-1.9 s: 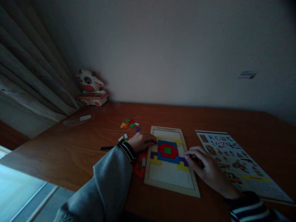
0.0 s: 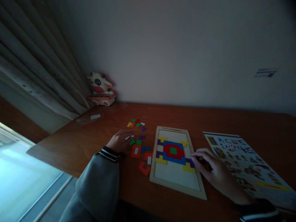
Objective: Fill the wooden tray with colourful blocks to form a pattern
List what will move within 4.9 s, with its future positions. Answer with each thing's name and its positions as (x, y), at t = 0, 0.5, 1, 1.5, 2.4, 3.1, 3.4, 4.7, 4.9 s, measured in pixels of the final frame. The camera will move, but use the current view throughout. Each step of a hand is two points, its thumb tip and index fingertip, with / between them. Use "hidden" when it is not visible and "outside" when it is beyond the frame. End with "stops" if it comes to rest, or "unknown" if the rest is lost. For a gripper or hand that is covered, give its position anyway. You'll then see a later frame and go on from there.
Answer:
purple rectangular block: (142, 138) (142, 138) (143, 136) (143, 134) (179, 145) (191, 142) (189, 145) (186, 148) (186, 148)
left hand: (133, 138)/(136, 135) (131, 139)/(134, 136) (143, 136)/(143, 135) (144, 135)/(146, 133) (177, 144)/(177, 142) (161, 130)/(160, 129) (160, 131)/(160, 130) (147, 132)/(150, 132) (133, 138)/(138, 138)
right hand: (194, 161)/(191, 157) (195, 160)/(192, 157) (195, 159)/(192, 156) (195, 158)/(192, 156) (180, 153)/(180, 149) (197, 146)/(192, 142) (195, 150)/(189, 147) (195, 147)/(191, 141) (195, 147)/(192, 143)

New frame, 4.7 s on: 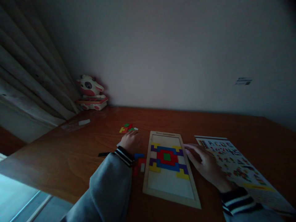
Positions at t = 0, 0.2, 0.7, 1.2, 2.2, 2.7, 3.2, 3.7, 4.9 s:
green square block: (131, 149) (131, 149) (131, 149) (133, 146) (187, 147) (181, 159) stops
green square block: (124, 148) (124, 148) (126, 149) (126, 148) (127, 147) (153, 155) stops
left hand: (141, 138)/(144, 137) (126, 145)/(131, 144) (124, 151)/(128, 149) (125, 148)/(131, 147) (129, 149)/(130, 145) (156, 158)/(156, 155) (154, 160)/(156, 159) (153, 161)/(157, 159) (155, 172)/(159, 152)
right hand: (188, 153)/(184, 146) (189, 152)/(185, 148) (136, 148)/(136, 146) (130, 148)/(135, 144) (188, 151)/(186, 145) (183, 156)/(180, 156) (181, 157)/(180, 156) (181, 157)/(179, 156) (181, 177)/(177, 152)

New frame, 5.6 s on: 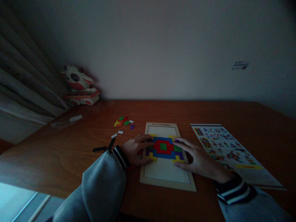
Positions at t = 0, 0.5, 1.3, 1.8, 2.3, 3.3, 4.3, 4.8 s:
orange U-shaped block: hidden hidden (126, 150) (126, 150) (126, 149) (129, 152) (164, 168) (159, 172)
orange U-shaped block: hidden hidden (124, 160) (124, 158) (121, 156) (120, 155) (127, 155) (148, 171)
left hand: (150, 162)/(156, 145) (151, 155)/(155, 142) (125, 162)/(130, 153) (125, 160)/(128, 153) (125, 162)/(127, 151) (122, 159)/(127, 150) (129, 161)/(131, 146) (147, 179)/(150, 172)
right hand: (177, 164)/(172, 143) (177, 160)/(173, 145) (175, 153)/(173, 149) (134, 160)/(131, 155) (128, 156)/(126, 148) (128, 159)/(123, 147) (165, 174)/(160, 162) (161, 177)/(156, 169)

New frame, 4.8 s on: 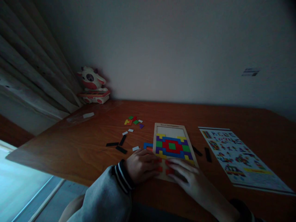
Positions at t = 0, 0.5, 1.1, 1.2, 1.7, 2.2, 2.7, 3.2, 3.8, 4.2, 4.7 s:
left hand: (159, 173)/(160, 168) (158, 173)/(161, 168) (159, 178)/(161, 168) (159, 179)/(161, 168) (158, 174)/(160, 167) (160, 173)/(162, 156) (165, 179)/(167, 157) (164, 178)/(166, 158) (137, 149)/(140, 146) (139, 150)/(142, 147) (165, 172)/(166, 169)
right hand: (172, 173)/(166, 165) (174, 177)/(165, 169) (174, 179)/(166, 168) (174, 180)/(165, 168) (174, 180)/(165, 169) (181, 172)/(175, 159) (190, 169)/(182, 157) (190, 170)/(181, 158) (190, 172)/(183, 160) (190, 172)/(183, 161) (191, 174)/(184, 165)

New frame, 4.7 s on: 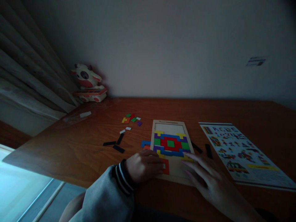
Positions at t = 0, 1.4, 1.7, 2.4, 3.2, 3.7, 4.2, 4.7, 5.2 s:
orange U-shaped block: hidden (139, 163) (137, 161) (134, 157) (129, 151) (125, 146) (126, 139) (180, 162) (189, 166)
orange U-shaped block: (146, 150) (146, 150) (145, 151) (143, 151) (141, 156) (139, 153) (148, 148) (195, 163) (200, 167)
small white rectangular block: (148, 154) (148, 154) (146, 155) (142, 156) (136, 155) stops
left hand: (162, 172)/(164, 168) (141, 167)/(143, 157) (146, 165)/(152, 158) (139, 163)/(138, 151) (131, 151)/(133, 146) (128, 147)/(130, 145) (130, 139)/(130, 136) (185, 169)/(183, 168) (192, 174)/(190, 170)
right hand: (190, 172)/(183, 163) (161, 167)/(153, 162) (152, 174)/(144, 166) (146, 165)/(141, 156) (148, 158)/(138, 150) (139, 160)/(133, 148) (149, 156)/(144, 138) (196, 169)/(189, 156) (199, 174)/(191, 166)

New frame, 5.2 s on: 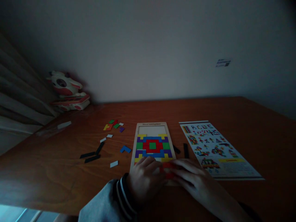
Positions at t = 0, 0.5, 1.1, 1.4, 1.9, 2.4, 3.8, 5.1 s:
small white rectangular block: (114, 164) (114, 164) (114, 164) (117, 165) (121, 166) (119, 172) hidden hidden
left hand: (167, 178)/(166, 174) (163, 181)/(164, 177) (143, 172)/(146, 168) (109, 171)/(121, 161) (114, 170)/(122, 165) (115, 175)/(121, 172) (149, 191)/(151, 192) (155, 183)/(155, 179)
right hand: (175, 176)/(168, 170) (175, 178)/(167, 173) (170, 169)/(166, 169) (168, 166)/(165, 166) (174, 168)/(171, 167) (173, 169)/(171, 168) (156, 194)/(156, 190) (165, 167)/(170, 152)

